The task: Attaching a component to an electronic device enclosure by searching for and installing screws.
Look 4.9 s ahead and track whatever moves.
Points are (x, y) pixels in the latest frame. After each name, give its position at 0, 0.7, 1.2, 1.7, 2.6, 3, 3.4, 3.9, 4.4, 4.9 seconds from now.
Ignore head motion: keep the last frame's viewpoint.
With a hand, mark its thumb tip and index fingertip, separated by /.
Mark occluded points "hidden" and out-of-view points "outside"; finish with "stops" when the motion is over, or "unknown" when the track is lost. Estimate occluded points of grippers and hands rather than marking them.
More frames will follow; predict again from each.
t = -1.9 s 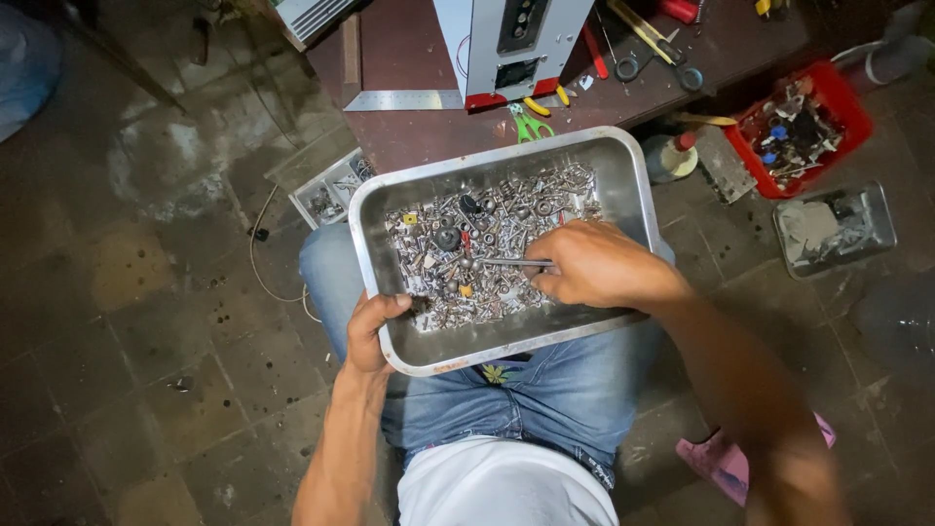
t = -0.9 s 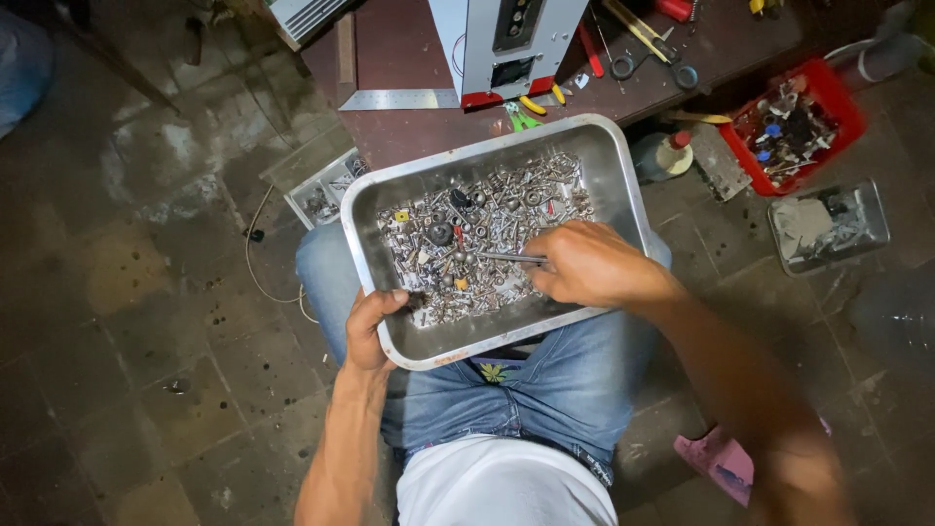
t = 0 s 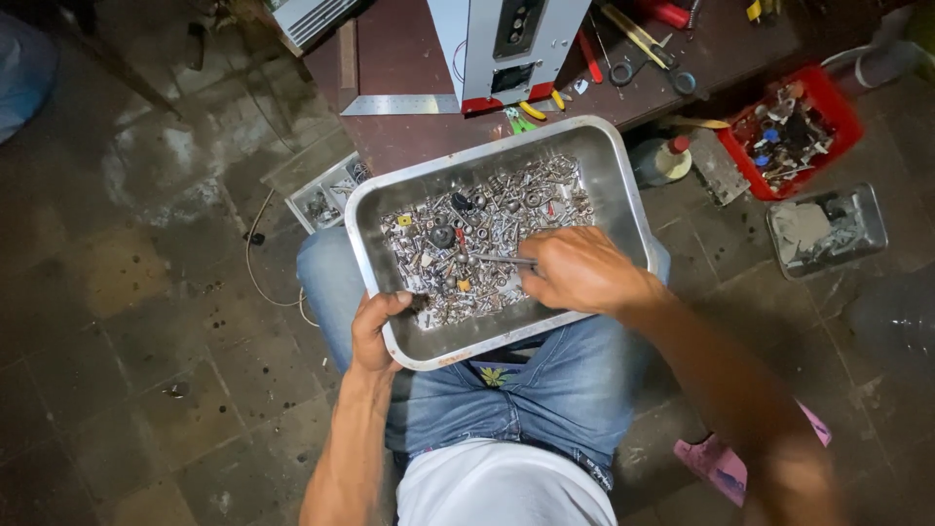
steel tray of screws: (497, 243) (500, 247) (492, 252) (475, 261) (469, 269) (484, 262) (494, 267) stops
red-handled screwdriver: (530, 262) (525, 276) (600, 212) (628, 118) (597, 122) (548, 238) (528, 256) (532, 256) (535, 266) (543, 258)
left hand: (400, 304)/(409, 270) (407, 307)/(418, 274) (399, 313)/(407, 282) (380, 319)/(390, 293) (381, 315)/(384, 312) (392, 326)/(402, 298) (402, 323)/(411, 294) (404, 318)/(413, 289) (406, 317)/(415, 287) (399, 322)/(408, 294)
right hand: (527, 280)/(534, 281) (533, 283)/(547, 284) (571, 224)/(564, 215) (602, 119)/(603, 117) (577, 122)/(584, 131) (535, 252)/(531, 245) (525, 270)/(511, 264) (528, 270)/(520, 270) (533, 282)/(530, 288) (530, 266)/(520, 266)

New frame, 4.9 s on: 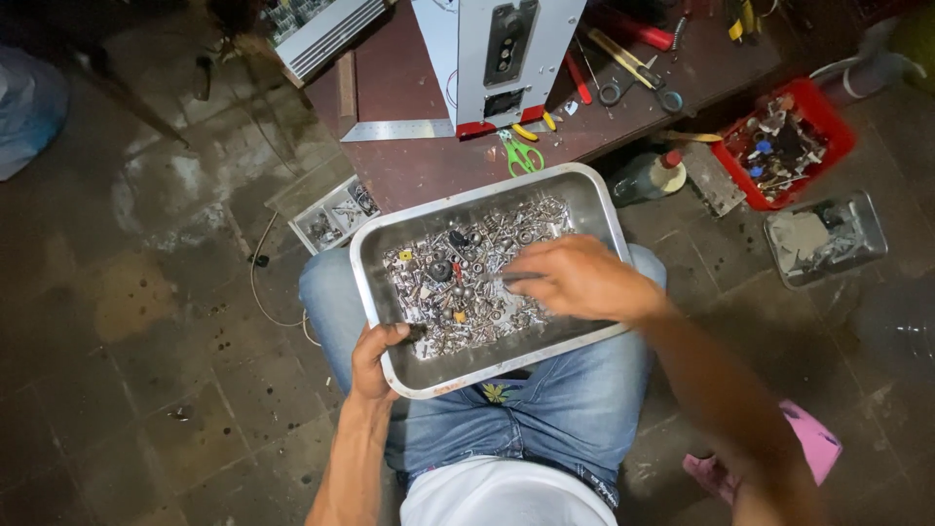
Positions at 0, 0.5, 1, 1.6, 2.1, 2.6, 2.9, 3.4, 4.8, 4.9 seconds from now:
steel tray of screws: (489, 281) (477, 279) (473, 286) (494, 276) (494, 274) (494, 276) (496, 275) (494, 273) (508, 268) (509, 267)
red-handled screwdriver: (535, 275) (628, 125) (603, 133) (537, 295) (545, 276) (543, 278) (544, 292) (544, 289) (515, 311) (514, 311)
left hand: (398, 340)/(407, 311) (387, 342)/(397, 314) (385, 334)/(394, 335) (403, 331)/(412, 302) (400, 334)/(409, 304) (401, 337)/(410, 307) (401, 337)/(409, 309) (400, 337)/(410, 309) (411, 322)/(420, 295) (414, 322)/(422, 294)
right hand: (522, 283)/(513, 283) (592, 137)/(598, 124) (574, 141)/(572, 128) (517, 305)/(516, 306) (535, 293)/(531, 291) (539, 293)/(526, 286) (538, 311)/(539, 313) (540, 312)/(545, 313) (515, 328)/(529, 326) (516, 329)/(527, 326)

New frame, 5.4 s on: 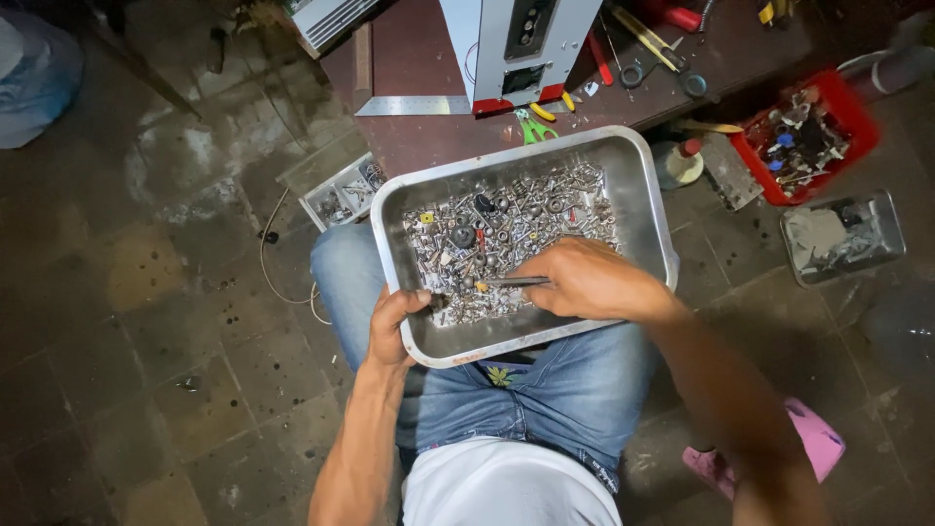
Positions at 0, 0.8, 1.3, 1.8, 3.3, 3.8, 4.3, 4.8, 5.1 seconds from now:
red-handled screwdriver: (542, 281) (549, 283) (525, 292) (584, 248) (607, 240) (600, 252) (574, 305) (598, 293) (592, 275)
left hand: (421, 301)/(432, 271) (427, 299)/(438, 270) (428, 298)/(436, 269) (429, 296)/(436, 265) (430, 303)/(437, 271) (428, 309)/(434, 278) (427, 310)/(433, 283) (423, 308)/(429, 295) (421, 307)/(428, 280)
right hand: (531, 294)/(532, 299) (537, 300)/(533, 300) (517, 307)/(524, 303) (546, 260)/(540, 260) (593, 250)/(591, 248) (589, 258)/(576, 238) (575, 312)/(555, 313) (621, 300)/(602, 268) (616, 293)/(604, 228)

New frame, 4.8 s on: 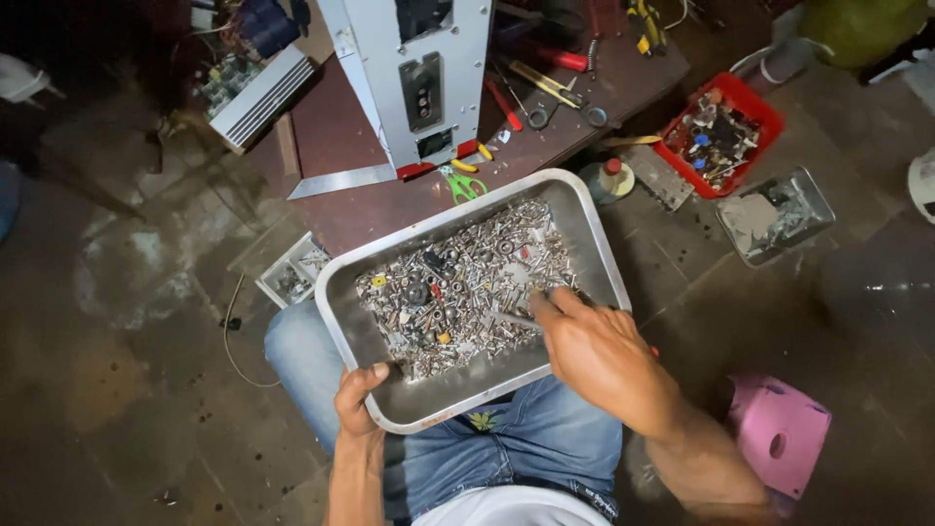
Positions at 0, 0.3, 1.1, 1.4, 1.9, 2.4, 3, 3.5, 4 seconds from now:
steel tray of screws: (472, 300) (470, 301) (476, 306) (477, 305) (479, 306) (489, 306) (490, 304) (498, 308) (502, 304)
red-handled screwdriver: (536, 326) (529, 308) (542, 278) (528, 276) (507, 292) (494, 349) (502, 348) (518, 267) (520, 289)
left hand: (381, 370)/(386, 356) (378, 370)/(382, 341) (386, 374)/(384, 372) (388, 373)/(386, 352) (388, 372)/(394, 353) (398, 370)/(403, 334) (401, 374)/(405, 329) (405, 381)/(408, 339) (413, 381)/(413, 345)
right hand: (557, 329)/(536, 301) (555, 321)/(532, 262) (530, 281)/(531, 269) (516, 282)/(522, 280) (533, 297)/(499, 244) (518, 346)/(485, 326) (515, 345)/(488, 328) (513, 272)/(509, 264) (508, 295)/(514, 290)

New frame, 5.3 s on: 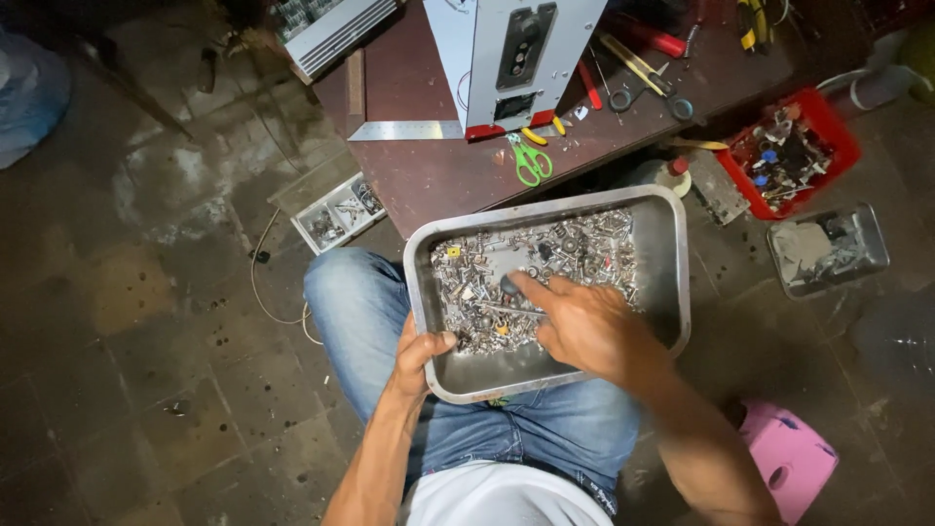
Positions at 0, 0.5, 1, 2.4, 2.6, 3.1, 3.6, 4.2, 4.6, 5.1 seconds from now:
steel tray of screws: (546, 292) (542, 284) (545, 287) (553, 275) (555, 270) stops
red-handled screwdriver: (541, 314) (537, 334) (529, 326) (544, 289) (529, 327) (566, 291) (580, 292) (547, 316) (517, 313) (539, 291)
left hand: (454, 339)/(451, 299) (448, 338)/(449, 300) (454, 328)/(454, 299) (427, 295)/(456, 275) (424, 297)/(451, 281) (398, 282)/(443, 270) (409, 280)/(468, 271) (414, 287)/(454, 276) (423, 289)/(460, 281) (423, 275)/(461, 275)
right hand: (552, 320)/(515, 273) (553, 338)/(519, 312) (535, 316)/(507, 307) (545, 301)/(526, 289) (530, 332)/(511, 328) (561, 305)/(557, 296) (562, 298)/(558, 297) (529, 317)/(521, 323) (501, 322)/(489, 324) (517, 306)/(511, 305)

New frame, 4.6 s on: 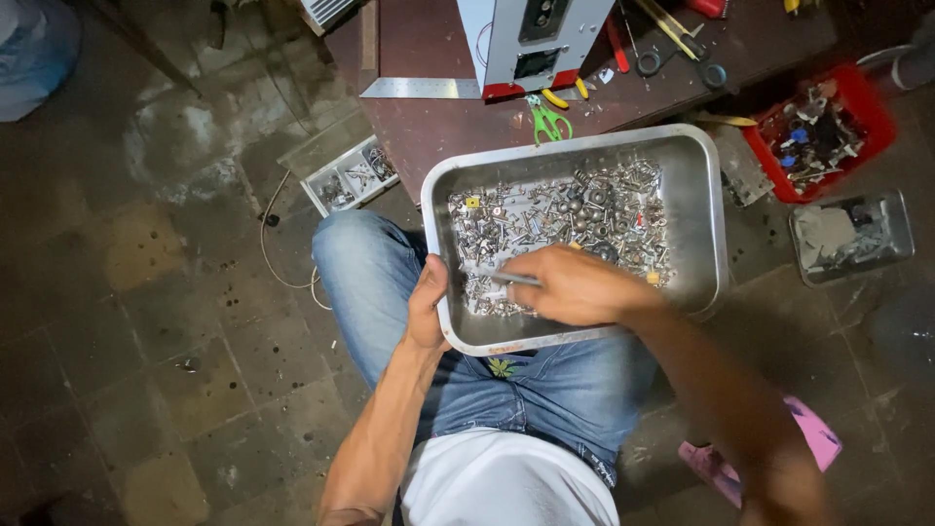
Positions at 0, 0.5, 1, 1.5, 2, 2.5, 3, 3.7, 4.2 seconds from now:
steel tray of screws: (574, 238) (576, 233) (580, 235) (574, 226) (573, 223) (578, 226) (576, 225) (540, 256) (501, 313)
red-handled screwdriver: (532, 281) (556, 259) (530, 292) (581, 283) (621, 258) (585, 272) (554, 275) (714, 202) (635, 102)
left hand: (436, 253)/(474, 247) (438, 236)/(477, 238) (450, 242)/(492, 246) (436, 237)/(480, 228) (435, 243)/(473, 238) (440, 241)/(479, 231) (441, 239)/(484, 224) (407, 275)/(442, 258) (382, 324)/(414, 316)
right hand: (515, 289)/(503, 292) (533, 273)/(526, 272) (515, 309)/(514, 319) (558, 292)/(545, 295) (601, 265)/(589, 259) (568, 282)/(569, 296) (555, 286)/(564, 293) (662, 197)/(662, 183) (618, 106)/(625, 95)

